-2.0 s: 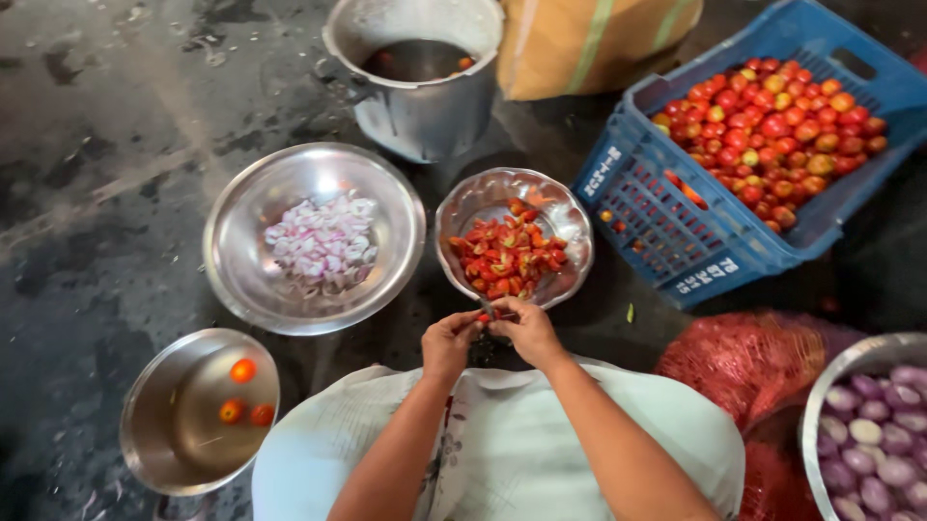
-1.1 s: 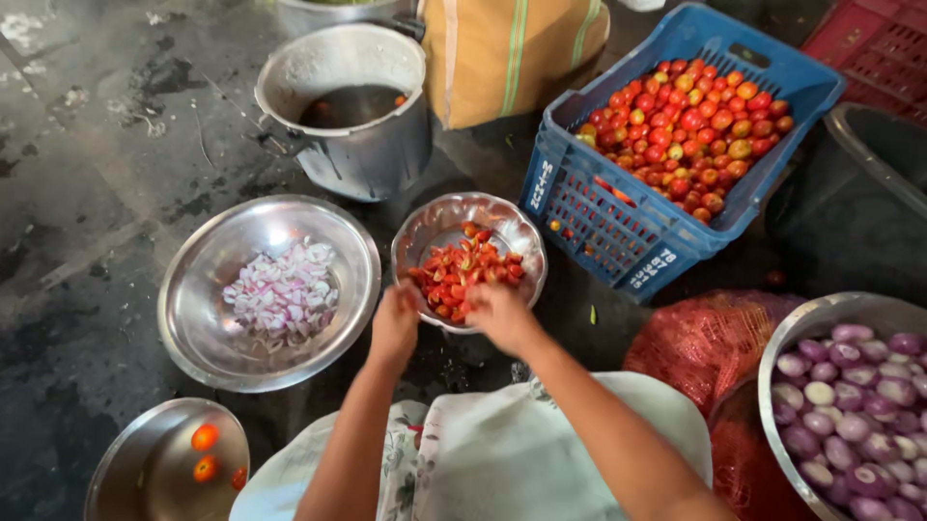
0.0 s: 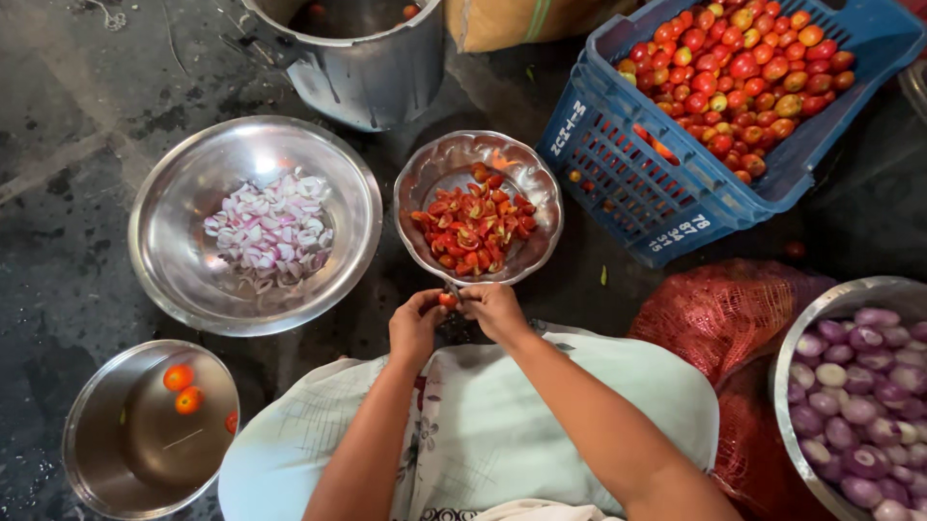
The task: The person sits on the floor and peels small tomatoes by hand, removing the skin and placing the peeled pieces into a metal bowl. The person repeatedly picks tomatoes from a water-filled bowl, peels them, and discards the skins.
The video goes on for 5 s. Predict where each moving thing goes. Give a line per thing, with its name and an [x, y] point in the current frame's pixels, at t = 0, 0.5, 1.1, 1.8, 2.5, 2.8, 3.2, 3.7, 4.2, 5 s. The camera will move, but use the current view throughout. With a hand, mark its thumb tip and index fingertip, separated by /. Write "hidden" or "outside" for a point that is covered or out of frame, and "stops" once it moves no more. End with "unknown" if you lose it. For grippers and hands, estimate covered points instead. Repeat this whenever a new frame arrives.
small red tomato: [178, 378] [178, 378] [178, 378] [178, 378] [172, 372] [70, 403] [93, 424] [281, 354] [430, 300] [445, 303]
left hand: [443, 309]/[442, 295] [445, 305]/[443, 290] [444, 304]/[441, 293] [397, 217]/[386, 189] [199, 379]/[186, 356] [84, 410]/[53, 395] [34, 433]/[70, 414] [121, 432]/[106, 427] [437, 307]/[428, 282] [446, 312]/[440, 292]
right hand: [458, 304]/[450, 301] [460, 300]/[450, 293] [459, 302]/[453, 290] [522, 217]/[526, 189] [560, 262]/[561, 242] [552, 266]/[553, 249] [554, 271]/[555, 254] [542, 284]/[542, 269] [468, 310]/[463, 299] [459, 306]/[449, 290]

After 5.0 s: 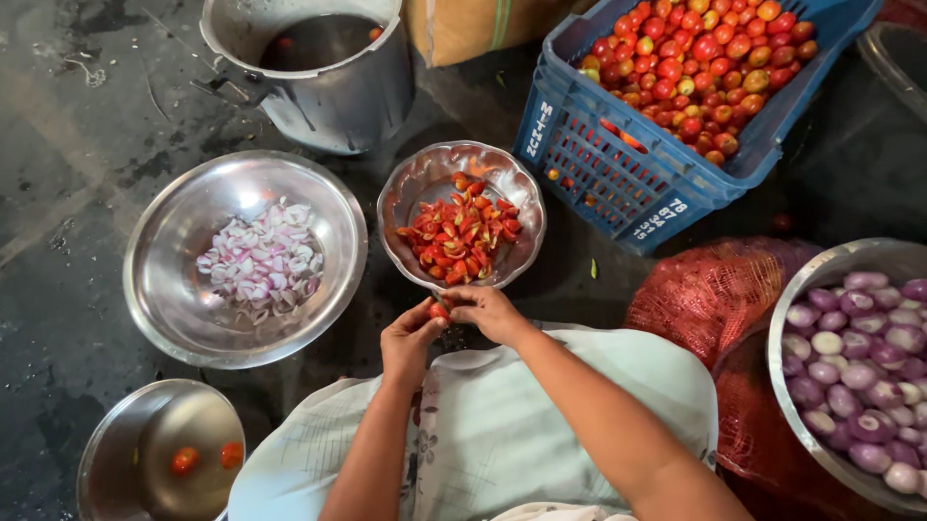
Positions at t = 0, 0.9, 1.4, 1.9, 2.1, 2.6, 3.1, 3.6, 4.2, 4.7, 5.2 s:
small red tomato: [439, 311] [443, 315] [437, 310] [417, 299] [443, 313] [442, 309] [414, 275] [409, 325] [440, 311] [429, 302] [420, 292]
left hand: [440, 320]/[433, 301] [442, 321]/[441, 310] [440, 320]/[433, 305] [425, 308]/[422, 293] [441, 322]/[438, 304] [437, 317]/[438, 309] [417, 278]/[418, 272] [427, 324]/[416, 305] [440, 324]/[434, 301] [431, 313]/[427, 297] [420, 305]/[417, 291]
right hand: [453, 313]/[442, 298] [452, 322]/[449, 298] [453, 311]/[445, 302] [450, 295]/[443, 286] [450, 322]/[444, 306] [452, 308]/[445, 300] [447, 273]/[435, 259] [471, 307]/[466, 298] [455, 315]/[446, 303] [446, 301]/[435, 291] [444, 297]/[436, 289]

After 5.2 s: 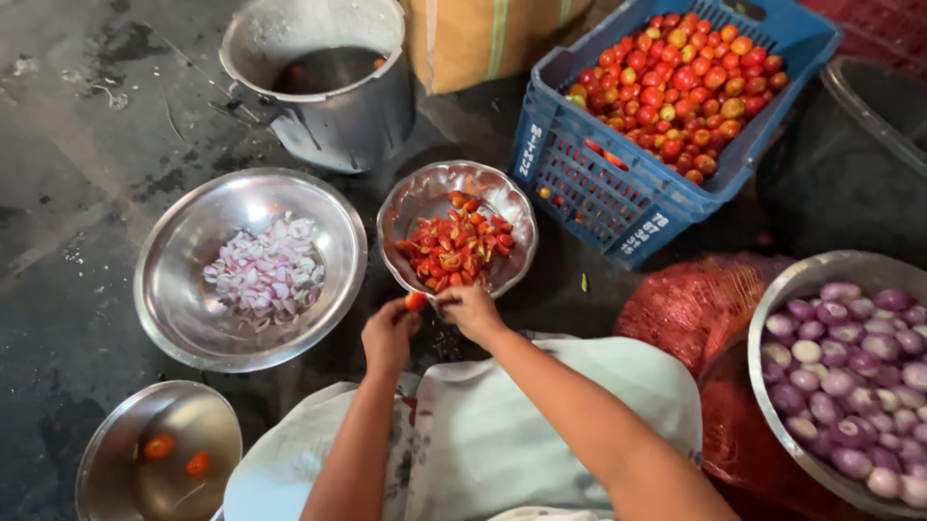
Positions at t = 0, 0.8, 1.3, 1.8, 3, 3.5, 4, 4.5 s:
small red tomato: [416, 301] [437, 320] [433, 318] [425, 244] hidden hidden hidden hidden
small red tomato: [158, 446] [158, 446] [158, 446] [158, 446] [91, 459] [86, 469] [67, 466] [365, 321]
small red tomato: [198, 463] [198, 463] [198, 463] [198, 463] hidden hidden [77, 513] hidden
left hand: [415, 314]/[413, 300] [438, 330]/[429, 313] [434, 326]/[432, 315] [422, 258]/[421, 241] [148, 444]/[145, 412] [130, 449]/[127, 420] [96, 468]/[84, 444] [355, 338]/[347, 303]
right hand: [438, 307]/[431, 299] [449, 325]/[444, 313] [446, 319]/[439, 311] [438, 248]/[428, 235] [541, 256]/[541, 237] [538, 262]/[534, 244] [531, 283]/[527, 264] [469, 309]/[464, 297]

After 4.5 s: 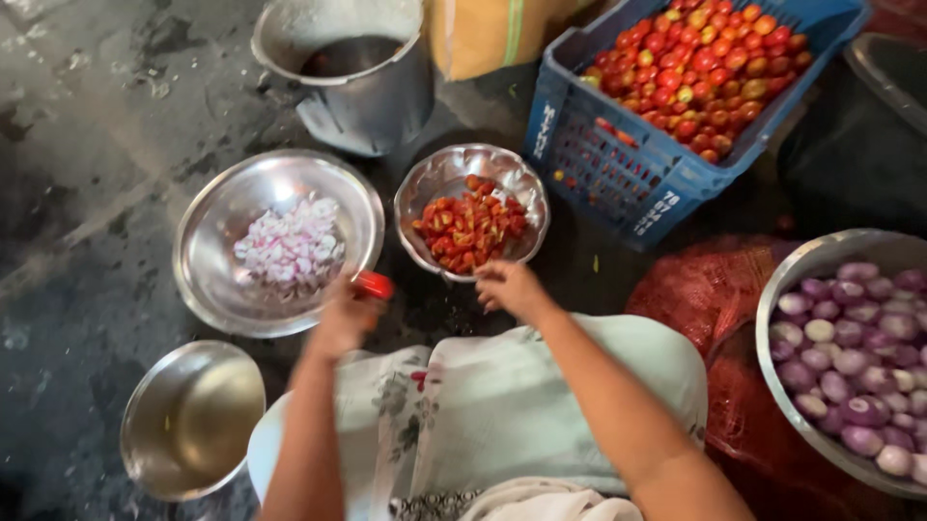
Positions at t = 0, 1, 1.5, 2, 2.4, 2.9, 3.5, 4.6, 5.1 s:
small red tomato: [375, 285] [450, 297] [438, 281] [391, 278] [449, 295] [444, 293] [418, 217] [447, 295] [448, 292]
small red tomato: hidden hidden hidden [402, 300] [431, 309] [424, 305] hidden [426, 310] hidden
left hand: [369, 309]/[362, 276] [450, 310]/[444, 296] [438, 298]/[435, 284] [398, 279]/[394, 267] [453, 307]/[446, 297] [445, 303]/[441, 293] [418, 226]/[420, 213] [450, 306]/[439, 285] [444, 302]/[438, 284]
right hand: [479, 285]/[474, 274] [463, 304]/[452, 288] [454, 292]/[447, 276] [476, 270]/[475, 257] [458, 303]/[455, 280] [460, 297]/[454, 288] [475, 236]/[477, 213] [461, 300]/[455, 289] [463, 300]/[455, 286]

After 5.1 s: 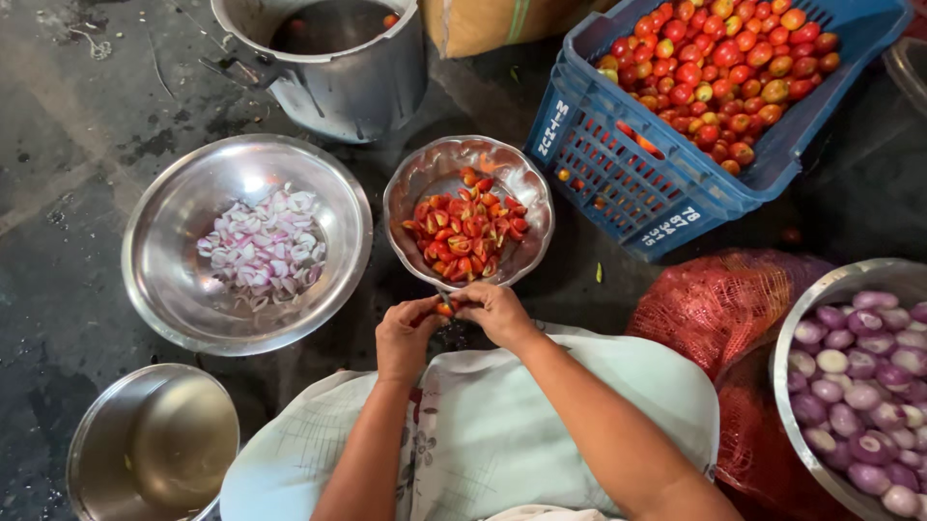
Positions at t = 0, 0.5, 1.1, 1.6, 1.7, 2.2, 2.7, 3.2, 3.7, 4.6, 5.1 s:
small red tomato: [445, 308] [420, 275] hidden hidden hidden hidden hidden hidden hidden hidden hidden
small red tomato: hidden hidden [432, 315] [454, 314] [450, 315] [445, 311] [414, 270] [445, 308] [439, 304] [425, 309] [444, 309]
left hand: [440, 319]/[433, 299] [425, 285]/[423, 273] [427, 326]/[423, 301] [450, 330]/[446, 313] [451, 329]/[444, 308] [448, 320]/[441, 301] [412, 282]/[408, 265] [442, 322]/[440, 305] [441, 311]/[439, 303] [427, 314]/[421, 287] [442, 320]/[436, 301]
right hand: [460, 315]/[452, 299] [452, 280]/[447, 266] [470, 315]/[466, 303] [463, 325]/[458, 302] [460, 322]/[453, 299] [459, 316]/[448, 298] [448, 276]/[444, 263] [457, 308]/[451, 300] [451, 299]/[445, 293] [472, 309]/[468, 302] [457, 313]/[450, 301]

